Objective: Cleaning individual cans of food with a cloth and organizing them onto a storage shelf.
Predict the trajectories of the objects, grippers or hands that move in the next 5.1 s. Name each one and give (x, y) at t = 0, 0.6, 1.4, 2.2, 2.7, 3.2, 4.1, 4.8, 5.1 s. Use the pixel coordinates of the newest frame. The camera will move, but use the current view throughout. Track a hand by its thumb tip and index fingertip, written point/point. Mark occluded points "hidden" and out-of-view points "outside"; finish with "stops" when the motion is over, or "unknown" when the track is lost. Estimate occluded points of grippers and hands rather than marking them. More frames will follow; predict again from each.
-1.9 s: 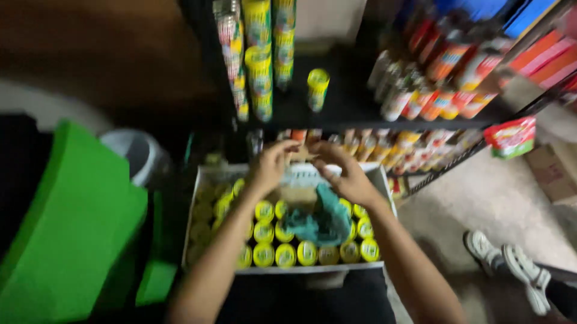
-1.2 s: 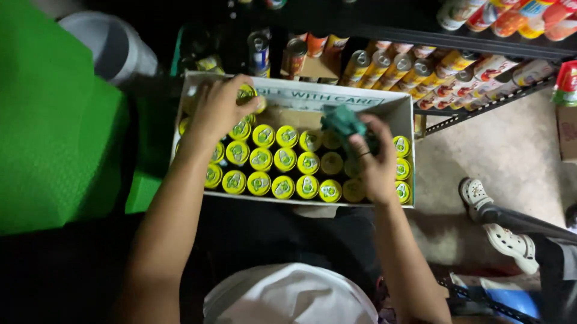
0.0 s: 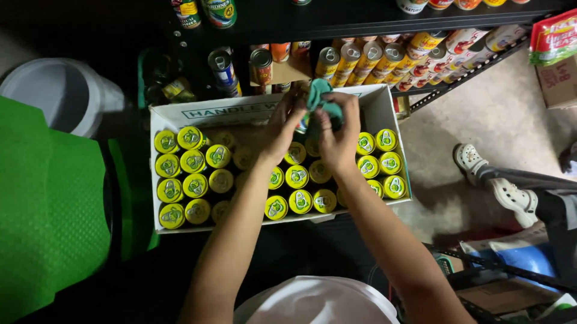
teal cloth: (323, 103) (305, 121) (330, 112) (306, 124) (305, 123) (315, 119) (326, 116) (317, 119) (320, 116)
left hand: (308, 97)/(308, 80) (290, 96)/(289, 73) (298, 100)/(309, 83) (290, 100)/(295, 89) (286, 100)/(298, 100) (292, 105)/(301, 101) (295, 99)/(301, 101) (294, 98)/(289, 82) (271, 93)/(294, 90)
right hand: (316, 108)/(324, 99) (299, 133)/(305, 120) (320, 114)/(328, 107) (296, 135)/(304, 122) (290, 138)/(305, 120) (307, 126)/(313, 116) (311, 119)/(321, 113) (305, 128)/(315, 119) (305, 122)/(315, 117)

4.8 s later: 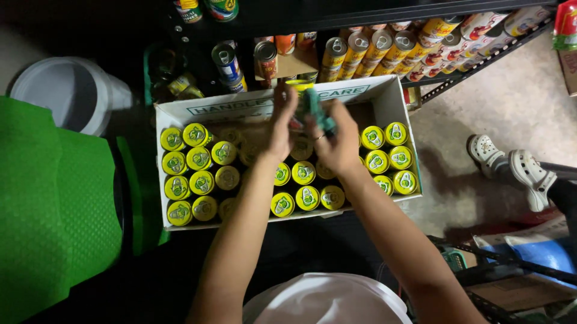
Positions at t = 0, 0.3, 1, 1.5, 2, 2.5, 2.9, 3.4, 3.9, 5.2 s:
teal cloth: (317, 111) (321, 108) (314, 115) (318, 113) (329, 110) (332, 104) (319, 109) (319, 114) (321, 108) (325, 106)
yellow and green sardine can: (298, 102) (295, 100) (287, 85) (290, 88) (295, 89) (300, 102) stops
left hand: (293, 89)/(289, 73) (271, 85)/(294, 82) (292, 84)/(292, 76) (292, 99)/(290, 93) (298, 94)/(292, 88) (312, 112)/(306, 83) (309, 111)/(311, 87) (304, 112)/(311, 82) (307, 113)/(315, 88) (302, 113)/(311, 86)
right hand: (306, 121)/(316, 111) (305, 114)/(316, 108) (309, 122)/(311, 110) (312, 118)/(315, 107) (319, 115)/(324, 105) (324, 106)/(327, 101) (311, 116)/(314, 105) (308, 119)/(311, 109) (313, 116)/(316, 104) (315, 109)/(321, 103)

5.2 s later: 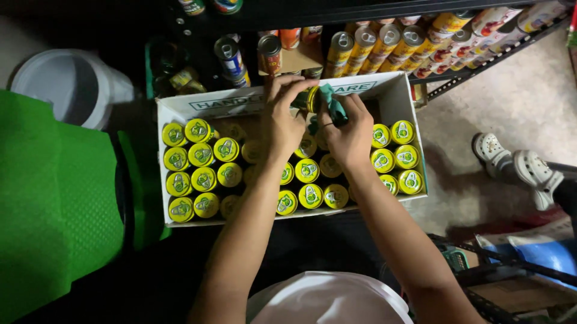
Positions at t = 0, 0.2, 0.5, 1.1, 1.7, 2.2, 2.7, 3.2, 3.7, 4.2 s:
teal cloth: (331, 103) (323, 111) (328, 105) (332, 101) (306, 156) (319, 163) stops
yellow and green sardine can: (307, 99) (305, 99) (307, 99) (304, 94) (296, 87) (310, 89) (312, 89) (311, 99) (323, 86) outside
left hand: (307, 109)/(318, 83) (305, 108)/(316, 83) (304, 107)/(317, 84) (314, 102)/(315, 72) (316, 88)/(277, 66) (298, 84)/(294, 70) (303, 87)/(297, 67) (308, 89)/(294, 71) (312, 75)/(308, 42) outside
right hand: (321, 107)/(328, 101) (314, 120)/(320, 112) (321, 111)/(326, 101) (325, 107)/(330, 97) (297, 184)/(302, 159) (324, 100)/(320, 87) (321, 101)/(316, 88) (313, 111)/(315, 95) (311, 109)/(326, 79) (348, 14)/outside

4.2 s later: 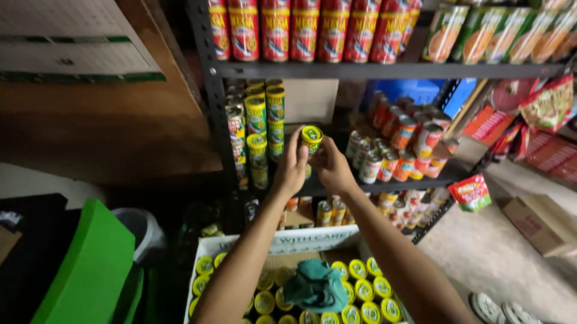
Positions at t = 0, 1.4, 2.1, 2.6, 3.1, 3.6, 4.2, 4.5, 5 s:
teal cloth: (316, 285) (316, 285) (316, 285) (316, 285) (316, 285) (309, 269) (322, 259) (329, 248) (343, 238)
yellow and green sardine can: (307, 171) (298, 162) (287, 160) (288, 157) (271, 149) stops
yellow and green sardine can: (310, 141) (300, 142) (287, 138) (288, 135) (280, 123) (280, 123) hidden hidden hidden
yellow and green sardine can: (222, 261) (222, 261) (222, 261) (222, 261) (222, 261) (236, 252) (256, 221) (293, 200) (294, 208)
left hand: (306, 145)/(304, 126) (304, 190)/(289, 163) (307, 195)/(289, 166) (304, 195)/(290, 163) (289, 188)/(290, 170) (253, 244)/(243, 247) (264, 227)/(253, 214) (298, 201)/(280, 191) (285, 197)/(292, 189)
right hand: (311, 162)/(312, 139) (295, 170)/(302, 153) (289, 167)/(294, 155) (291, 163)/(296, 151) (309, 182)/(314, 166) (310, 268)/(307, 253) (322, 253)/(322, 238) (324, 234)/(324, 226) (339, 216)/(339, 214)

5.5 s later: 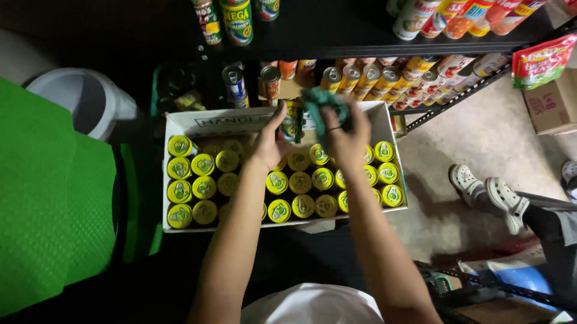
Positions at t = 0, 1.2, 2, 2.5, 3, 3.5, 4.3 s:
teal cloth: (325, 110) (295, 107) (291, 133) (302, 119) (314, 110) (308, 117) (315, 125)
left hand: (285, 103)/(290, 102) (282, 103)/(298, 108) (284, 99)/(294, 99) (290, 116)/(298, 117) (283, 118)/(293, 120) (284, 112)/(300, 120) (291, 117)/(296, 112)
right hand: (320, 111)/(332, 98) (303, 117)/(299, 104) (287, 156)/(286, 138) (302, 137)/(302, 123) (306, 119)/(309, 106) (305, 132)/(309, 122) (305, 141)/(309, 129)

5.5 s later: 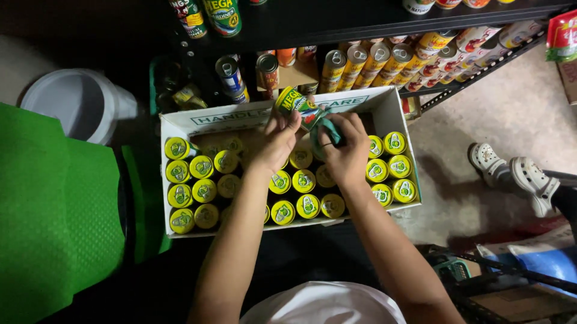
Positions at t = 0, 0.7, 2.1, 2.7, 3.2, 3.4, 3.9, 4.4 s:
teal cloth: (326, 131) (332, 126) (318, 133) (314, 137) (324, 127) (319, 135) stops
yellow and green sardine can: (298, 108) (305, 120) (307, 120) (301, 115) (302, 121) stops
left hand: (295, 113)/(291, 107) (320, 130)/(316, 104) (315, 127)/(317, 109) (310, 118)/(305, 103) (315, 131)/(315, 112) (312, 123)/(309, 108) stops
right hand: (319, 130)/(324, 119) (327, 127)/(329, 120) (310, 138)/(312, 126) (307, 139)/(308, 127) (316, 132)/(319, 117) (311, 140)/(313, 126) (305, 141)/(305, 126) (307, 137)/(308, 123)

